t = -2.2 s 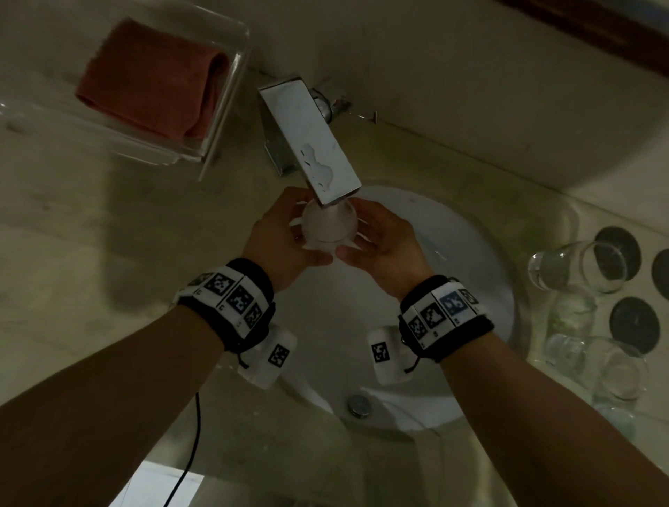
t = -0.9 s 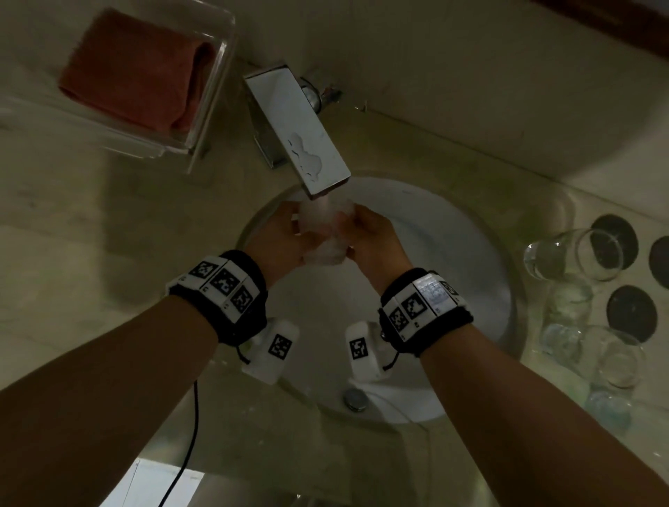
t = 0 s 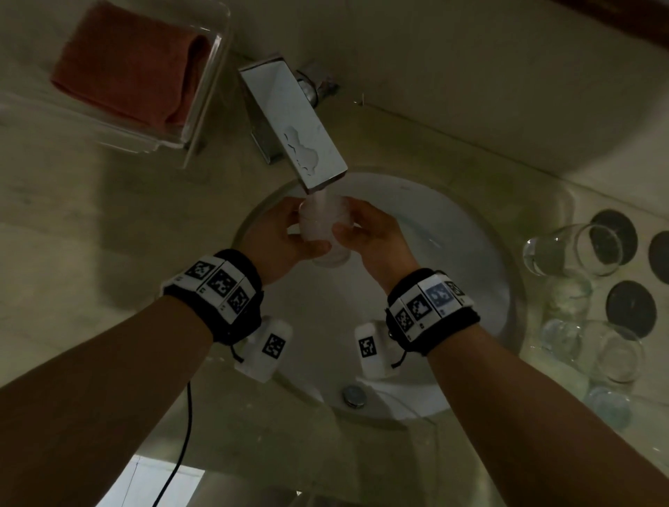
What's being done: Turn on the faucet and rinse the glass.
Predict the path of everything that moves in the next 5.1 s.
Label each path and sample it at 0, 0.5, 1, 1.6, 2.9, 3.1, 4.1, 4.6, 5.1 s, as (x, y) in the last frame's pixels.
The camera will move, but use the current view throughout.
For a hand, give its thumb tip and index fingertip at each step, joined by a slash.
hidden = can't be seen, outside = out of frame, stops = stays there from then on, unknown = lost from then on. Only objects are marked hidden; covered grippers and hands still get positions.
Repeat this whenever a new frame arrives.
clear drinking glass: (324, 227) (342, 268) (422, 305) (555, 414) (577, 419) stops
clear drinking glass: (619, 410) (619, 410) (619, 410) (619, 410) (602, 311) (432, 256) (317, 224) (318, 224) (323, 271)
left hand: (330, 244)/(317, 211) (343, 229)/(331, 265) (425, 358)/(421, 286) (568, 468)/(566, 386) (532, 393)/(520, 276) (425, 320)/(413, 226) (318, 257)/(305, 203) (322, 253)/(308, 198) (326, 232)/(300, 273)
right hand: (330, 226)/(336, 205) (346, 217)/(349, 247) (399, 337)/(429, 287) (639, 476)/(651, 433) (600, 375)/outside (413, 305)/(477, 227) (298, 256)/(322, 200) (306, 244)/(329, 208) (328, 216)/(334, 267)

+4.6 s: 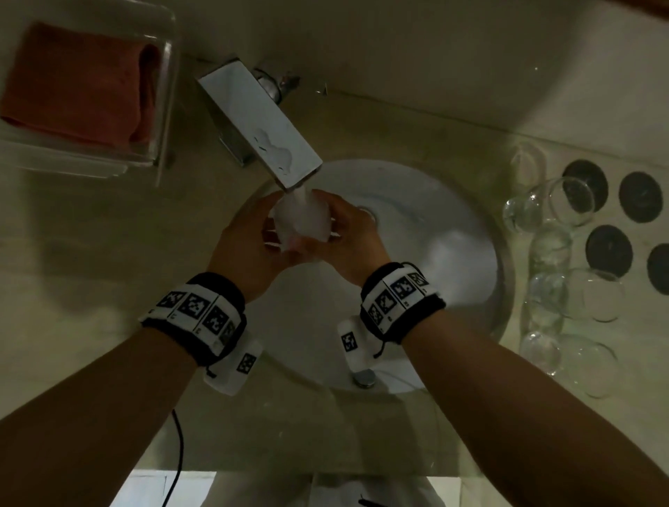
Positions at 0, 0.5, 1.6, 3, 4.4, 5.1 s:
clear drinking glass: (302, 218) (316, 264) (301, 218) (298, 217) (308, 217) (305, 215)
left hand: (310, 247)/(288, 195) (311, 226)/(292, 270) (313, 245)/(292, 195) (309, 246)/(283, 196) (322, 243)/(302, 199) (308, 236)/(293, 185)
right hand: (293, 240)/(309, 201) (310, 210)/(325, 258) (300, 252)/(314, 193) (297, 242)/(312, 199) (312, 231)/(323, 202) (312, 246)/(323, 196)

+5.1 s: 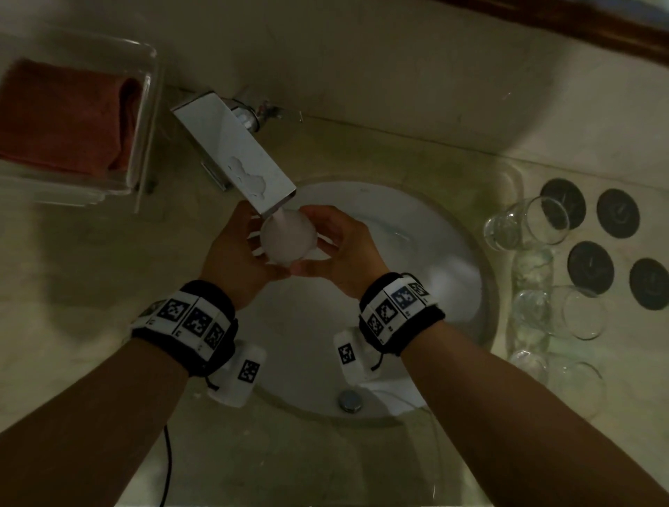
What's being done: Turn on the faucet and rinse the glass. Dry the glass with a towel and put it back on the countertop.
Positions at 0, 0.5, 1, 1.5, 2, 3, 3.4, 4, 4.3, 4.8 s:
clear drinking glass: (287, 236) (301, 276) (295, 234) (297, 230) (288, 237) (276, 314) (282, 322) (338, 320) (274, 317) (121, 309)
left hand: (289, 258)/(274, 208) (297, 238)/(282, 284) (287, 216)/(300, 220) (305, 229)/(303, 213) (313, 262)/(295, 207) (303, 284)/(276, 298) (315, 306)/(284, 282) (331, 376)/(352, 290) (319, 387)/(363, 304) (184, 330)/(129, 253)
right hand: (293, 268)/(305, 218) (300, 225)/(305, 270) (277, 233)/(289, 227) (305, 245)/(301, 223) (300, 268)/(301, 215) (302, 144)/(293, 116) (299, 166)/(285, 135) (374, 266)/(373, 247) (388, 281)/(387, 260) (206, 212)/(200, 218)

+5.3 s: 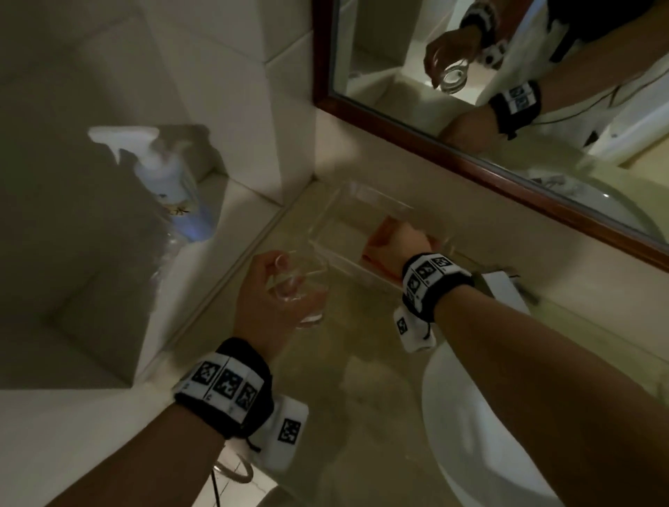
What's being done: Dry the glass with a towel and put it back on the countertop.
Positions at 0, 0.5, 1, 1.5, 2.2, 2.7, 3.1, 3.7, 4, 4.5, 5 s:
clear drinking glass: (301, 289) (302, 273) (493, 258) outside outside outside hidden hidden hidden hidden hidden
red-orange towel: (385, 247) (394, 230) (535, 281) outside outside outside outside outside outside outside hidden
left hand: (324, 296)/(299, 265) (321, 281)/(298, 250) (514, 257)/(485, 214) outside unknown
right hand: (370, 248)/(377, 253) (389, 226)/(395, 241) (569, 274)/(565, 265) outside unknown

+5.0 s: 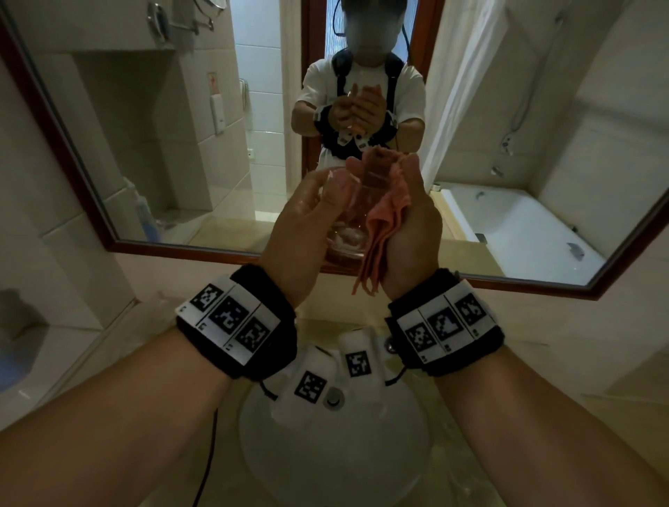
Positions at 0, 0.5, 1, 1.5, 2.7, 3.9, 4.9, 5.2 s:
clear drinking glass: (351, 215) (366, 207) (379, 212) (377, 216) (361, 208) (332, 214) (336, 226) (318, 251)
red-orange towel: (383, 216) (396, 210) (408, 210) (410, 217) (403, 202) (373, 205) (381, 210) (353, 227)
left hand: (346, 166)/(359, 179) (397, 162)/(363, 178) (363, 148)/(394, 175) (416, 171)/(384, 187) (386, 185)/(371, 186) (344, 196)/(345, 203) (369, 242)/(338, 202) (361, 257)/(349, 213)
right hand: (406, 158)/(359, 165) (424, 144)/(378, 153) (434, 150)/(388, 149) (433, 153)/(388, 149) (412, 146)/(373, 145) (394, 162)/(351, 171) (394, 134)/(358, 165) (348, 173)/(331, 186)

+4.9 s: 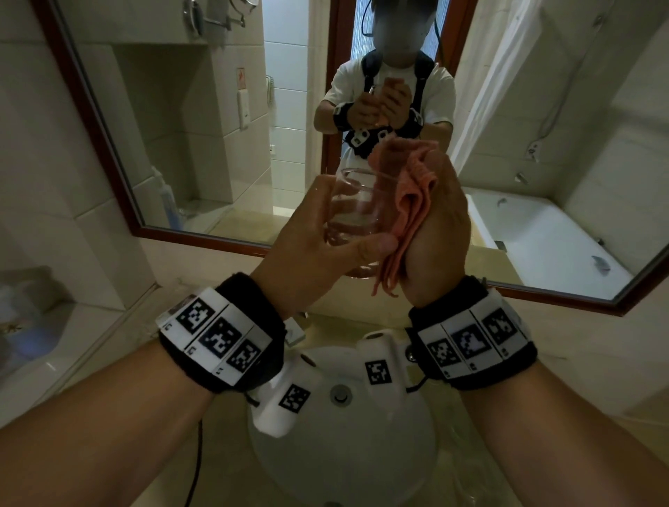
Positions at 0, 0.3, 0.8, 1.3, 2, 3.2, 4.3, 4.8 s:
clear drinking glass: (360, 221) (341, 244) (337, 236) (334, 230) (343, 223) (344, 222) (354, 221) (356, 209)
red-orange towel: (407, 206) (376, 222) (369, 251) (366, 247) (373, 242) (374, 239) (385, 237) (389, 228)
left hand: (393, 237)/(363, 197) (384, 252)/(373, 209) (369, 273)/(353, 205) (361, 261)/(341, 189) (353, 240)/(342, 201) (355, 241)/(345, 201) (340, 181)/(359, 215) (368, 217)/(355, 187)
right hand: (427, 130)/(386, 161) (376, 168)/(357, 181) (352, 202)/(341, 257) (342, 228)/(339, 241) (357, 220)/(355, 228) (363, 216)/(351, 210) (372, 224)/(360, 202) (381, 210)/(368, 197)

